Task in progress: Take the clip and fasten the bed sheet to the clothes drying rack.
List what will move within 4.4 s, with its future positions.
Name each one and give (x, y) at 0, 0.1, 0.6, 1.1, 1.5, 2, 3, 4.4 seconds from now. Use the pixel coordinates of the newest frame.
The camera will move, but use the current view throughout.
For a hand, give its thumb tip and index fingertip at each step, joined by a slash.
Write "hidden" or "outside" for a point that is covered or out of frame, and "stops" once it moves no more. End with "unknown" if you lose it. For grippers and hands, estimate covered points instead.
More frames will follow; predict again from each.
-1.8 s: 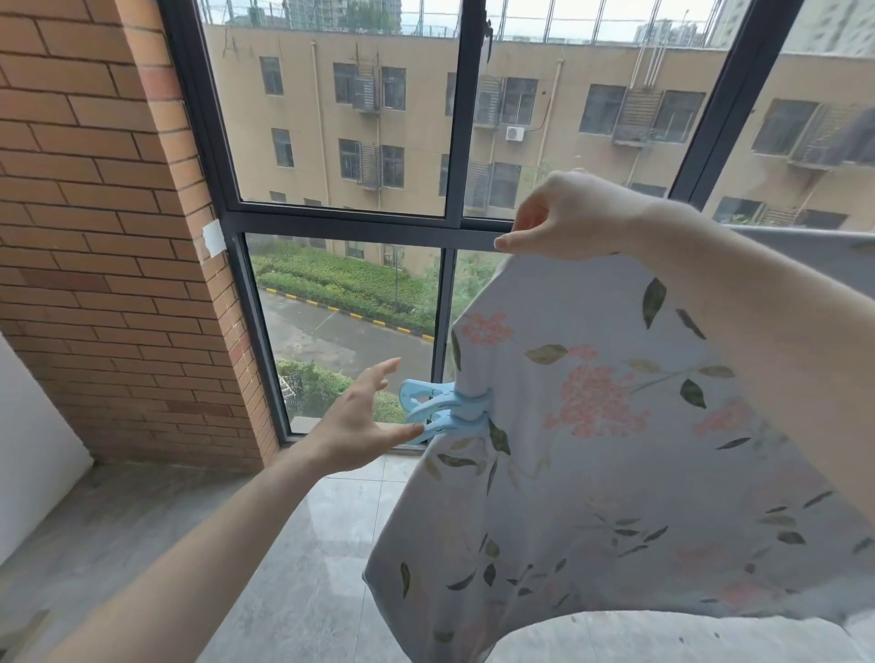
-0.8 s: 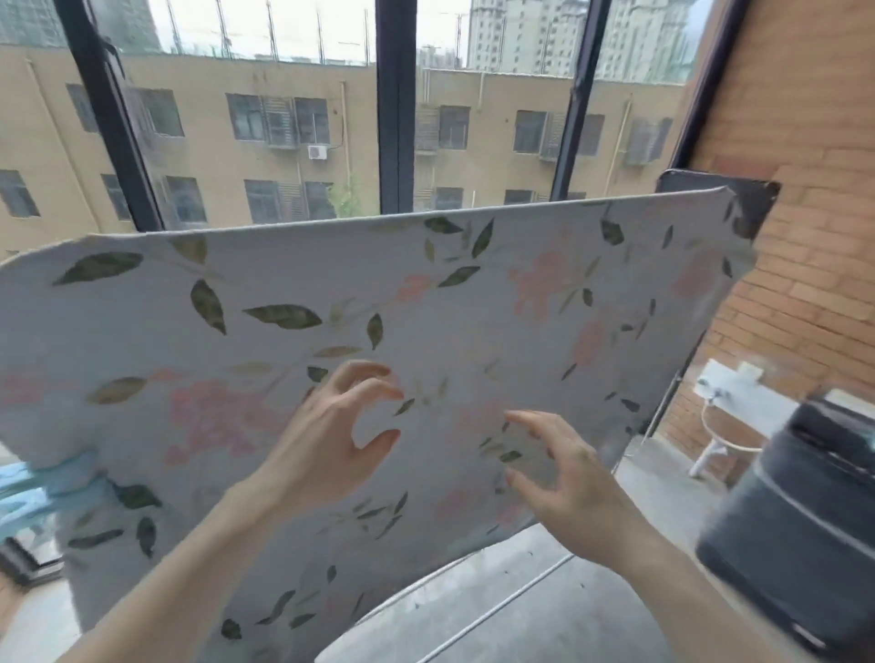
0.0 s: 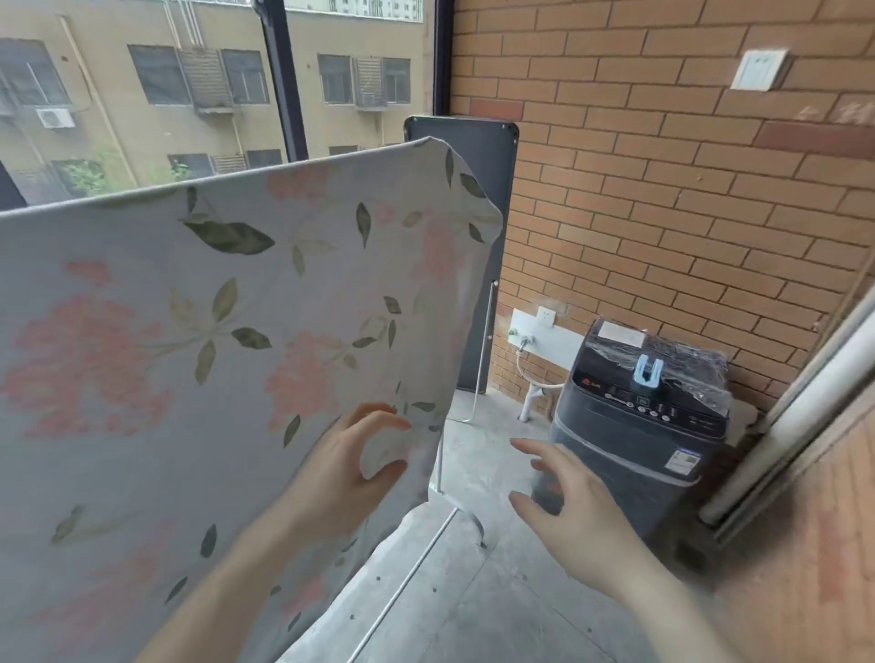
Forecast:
large light blue plastic clip: (648, 372) (648, 372) (648, 372) (648, 372) (651, 370) (617, 338) (543, 251) (463, 134)
gray floral bed sheet: (219, 383) (219, 383) (219, 383) (219, 383) (219, 383) (219, 383) (219, 383) (425, 277)
left hand: (395, 469)/(404, 437) (441, 427)/(450, 400) (588, 332)/(592, 316) (598, 332)/(598, 322) (599, 324)/(596, 317) (614, 327)/(607, 321) (541, 231)/(536, 229) (412, 102)/(407, 111)
right hand: (507, 498)/(505, 449) (545, 461)/(543, 419) (653, 364)/(652, 343) (660, 361)/(670, 360) (652, 371)/(663, 385) (633, 340)/(638, 341) (567, 237)/(538, 250) (490, 127)/(470, 138)

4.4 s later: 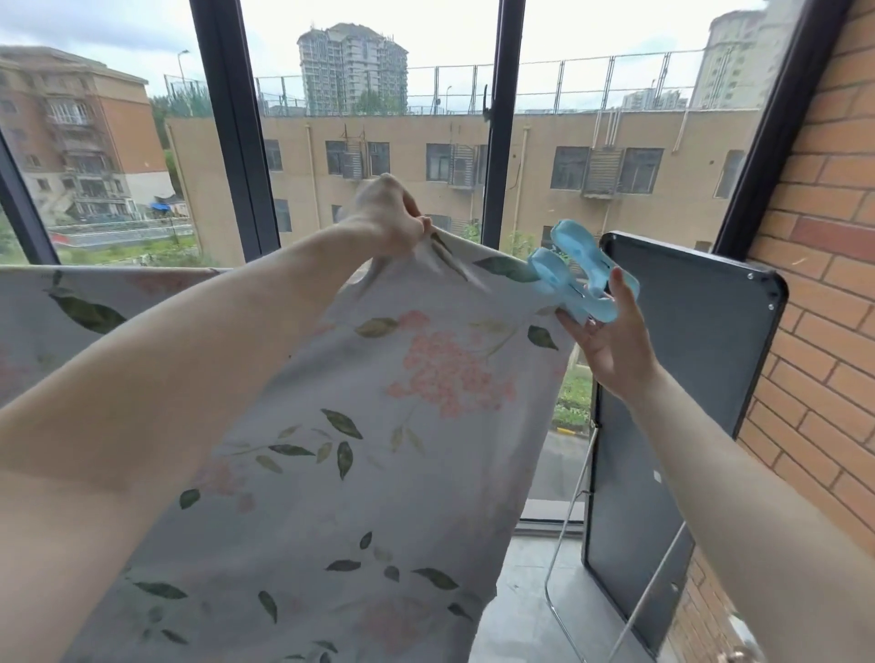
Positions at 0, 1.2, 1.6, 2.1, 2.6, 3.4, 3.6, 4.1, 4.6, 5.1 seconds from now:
large light blue plastic clip: (582, 273) (550, 374) (522, 388) (562, 430) (548, 432) (509, 419) (508, 425) (508, 429) (517, 433) (517, 432)
gray floral bed sheet: (314, 458) (282, 478) (258, 495) (260, 493) (276, 491) (265, 490) (262, 489) (252, 498) (246, 502) (212, 497)
left hand: (431, 220)/(424, 231) (486, 300)/(476, 306) (482, 305)/(465, 303) (490, 296)/(464, 306) (489, 300)/(462, 311) (481, 296)/(459, 308) (479, 297)/(454, 309) (478, 295)/(454, 307) (484, 307)/(472, 298) (428, 337)/(431, 269)
right hand: (609, 275)/(585, 283) (568, 373)/(539, 389) (544, 390)/(499, 399) (567, 426)/(577, 423) (559, 448)/(579, 430) (517, 423)/(553, 427) (517, 432)/(555, 435) (507, 442)/(525, 423) (525, 443)/(546, 415) (514, 433)/(539, 407)

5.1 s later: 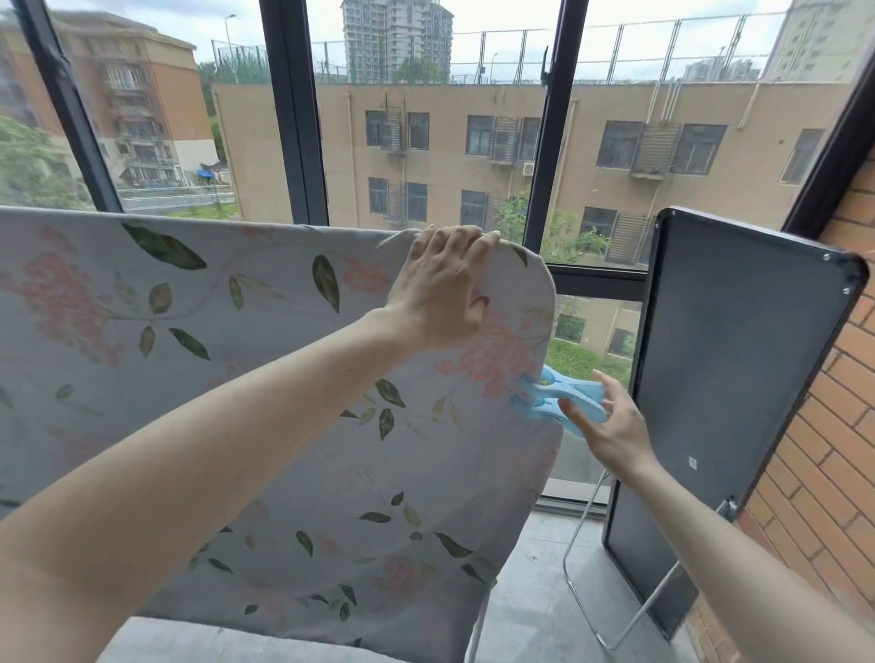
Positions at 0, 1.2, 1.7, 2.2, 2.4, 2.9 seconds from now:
large light blue plastic clip: (561, 401) (623, 328) (667, 231) (619, 295) (627, 278) (591, 314)
gray floral bed sheet: (280, 431) (386, 418) (415, 363) (403, 375) (394, 379) (362, 394)
left hand: (484, 298)/(491, 231) (574, 226)/(561, 223) (509, 259)/(505, 257) (535, 260)/(520, 264) (542, 248)/(530, 260) (524, 234)/(511, 254)
right hand: (560, 399)/(584, 377) (617, 353)/(597, 362) (649, 252)/(615, 246) (617, 314)/(610, 305) (632, 287)/(641, 279) (603, 311)/(646, 312)

